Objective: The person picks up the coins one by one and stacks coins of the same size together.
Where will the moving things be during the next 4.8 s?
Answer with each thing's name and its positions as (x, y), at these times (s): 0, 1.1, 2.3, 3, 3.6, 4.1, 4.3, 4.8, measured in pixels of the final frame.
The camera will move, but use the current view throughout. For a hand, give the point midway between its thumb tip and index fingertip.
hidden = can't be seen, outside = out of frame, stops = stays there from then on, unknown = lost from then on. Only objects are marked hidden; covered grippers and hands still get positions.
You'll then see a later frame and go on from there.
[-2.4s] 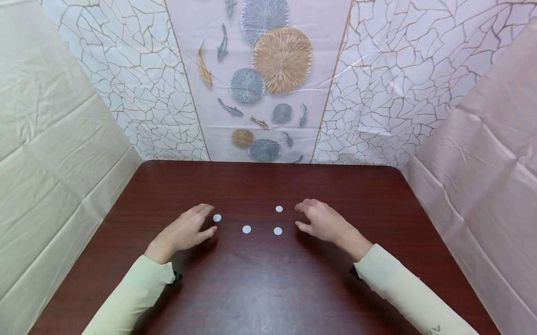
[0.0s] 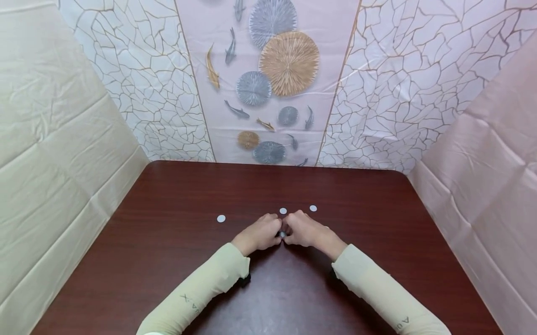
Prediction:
silver coin: (283, 235) (297, 249) stops
silver coin: (251, 230) (251, 230) (251, 230) (252, 229) (252, 229) (253, 229) (254, 229) (262, 231)
left hand: (284, 236) (294, 248) (255, 230) (256, 230) (254, 231) (255, 231) (256, 230) (264, 231)
right hand: (290, 236) (306, 249) stops

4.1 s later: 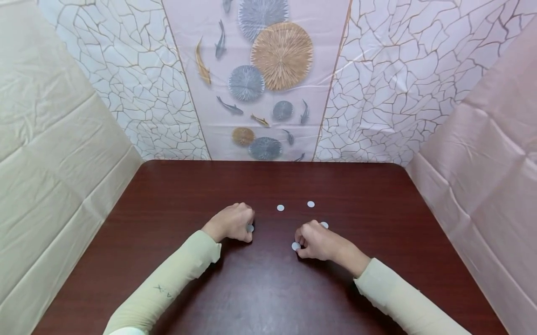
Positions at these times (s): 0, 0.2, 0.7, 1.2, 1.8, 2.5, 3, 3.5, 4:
silver coin: (250, 228) (250, 227) (258, 229) (270, 232) (282, 238) (291, 245) stops
left hand: (251, 229) (252, 228) (261, 230) (273, 233) (285, 239) (293, 247) stops

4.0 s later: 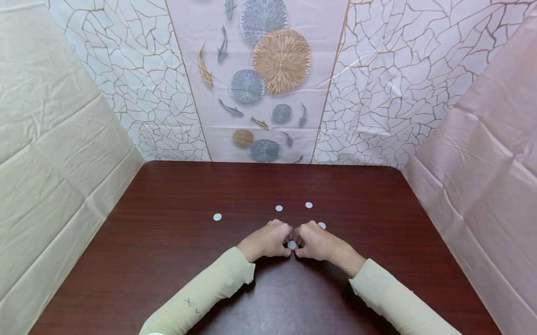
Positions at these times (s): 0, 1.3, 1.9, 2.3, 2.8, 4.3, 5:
left hand: (294, 247) (294, 244) (294, 243) (295, 243) (295, 242) (282, 233) (237, 217)

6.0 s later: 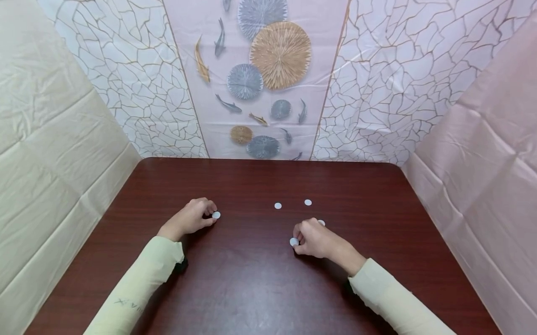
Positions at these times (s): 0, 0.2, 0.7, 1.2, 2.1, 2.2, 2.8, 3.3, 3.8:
silver coin: (216, 215) (217, 215) (216, 216) (218, 219) (228, 235) (230, 236) stops
left hand: (222, 216) (223, 215) (222, 218) (221, 221) (231, 236) (233, 237) stops
right hand: (301, 242) (300, 242) (300, 242) (302, 243) (313, 233) (317, 231) (326, 222) stops

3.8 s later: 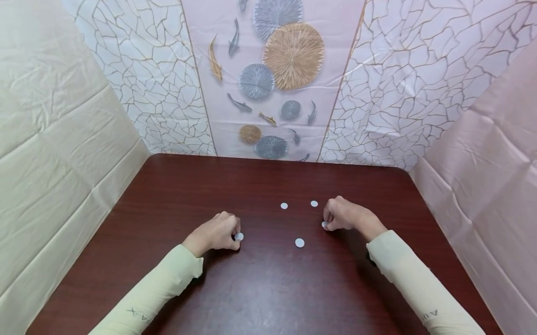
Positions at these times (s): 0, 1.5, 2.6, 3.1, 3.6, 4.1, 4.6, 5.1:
silver coin: (325, 224) (288, 223) (248, 234) (243, 236) (240, 236) stops
right hand: (330, 225) (295, 224) (258, 237) (253, 238) stops

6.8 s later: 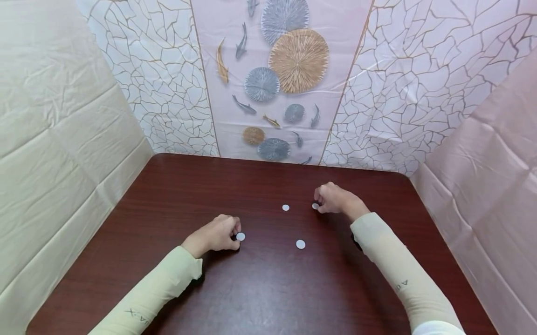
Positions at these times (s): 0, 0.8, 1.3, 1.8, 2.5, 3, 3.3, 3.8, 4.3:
small silver coin: (315, 206) (315, 206) (315, 206) (314, 205) (314, 205) (314, 214) (315, 219) (316, 224) (317, 224)
right hand: (322, 203) (320, 206) (321, 208) (321, 207) (319, 208) (320, 215) (321, 220) (322, 225) (322, 226)

